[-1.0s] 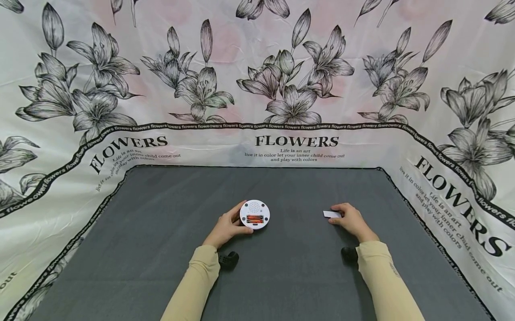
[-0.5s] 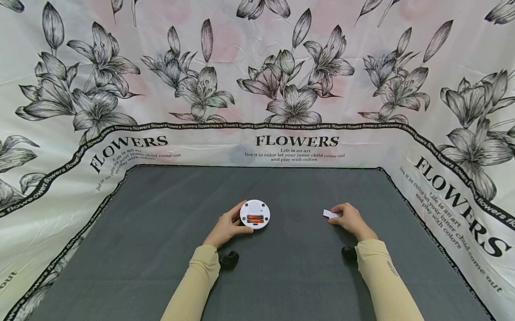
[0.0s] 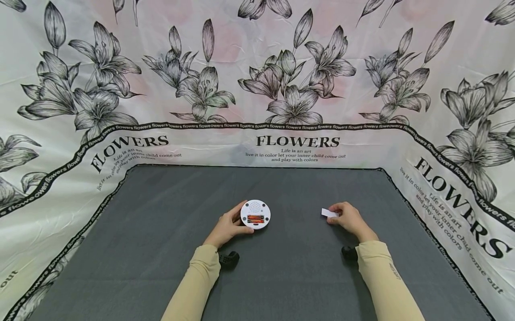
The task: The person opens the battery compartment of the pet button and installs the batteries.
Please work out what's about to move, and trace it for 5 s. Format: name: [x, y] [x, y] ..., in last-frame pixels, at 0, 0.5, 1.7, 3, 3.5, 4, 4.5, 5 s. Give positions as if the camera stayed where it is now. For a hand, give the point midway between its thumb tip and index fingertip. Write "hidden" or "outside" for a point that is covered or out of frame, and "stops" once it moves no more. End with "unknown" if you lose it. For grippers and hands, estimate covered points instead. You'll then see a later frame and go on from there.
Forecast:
small white battery cover: [330, 213] [319, 210] [285, 213] [258, 218] stops
right hand: [331, 215] [321, 212] [288, 215] [261, 220] stops

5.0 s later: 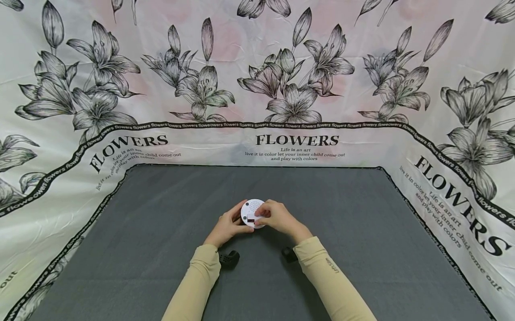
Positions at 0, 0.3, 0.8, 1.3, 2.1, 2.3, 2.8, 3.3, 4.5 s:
round pink and white pet button: [255, 213] [255, 213] [255, 213] [256, 213] [256, 213] [256, 214] [256, 213] [263, 211] [266, 203]
left hand: [254, 213] [254, 213] [254, 213] [254, 213] [253, 213] [253, 213] [253, 216] [258, 209] [261, 203]
right hand: [260, 219] [259, 221] [260, 221] [264, 210] [265, 211] [265, 211] [266, 213] [273, 206] [277, 201]

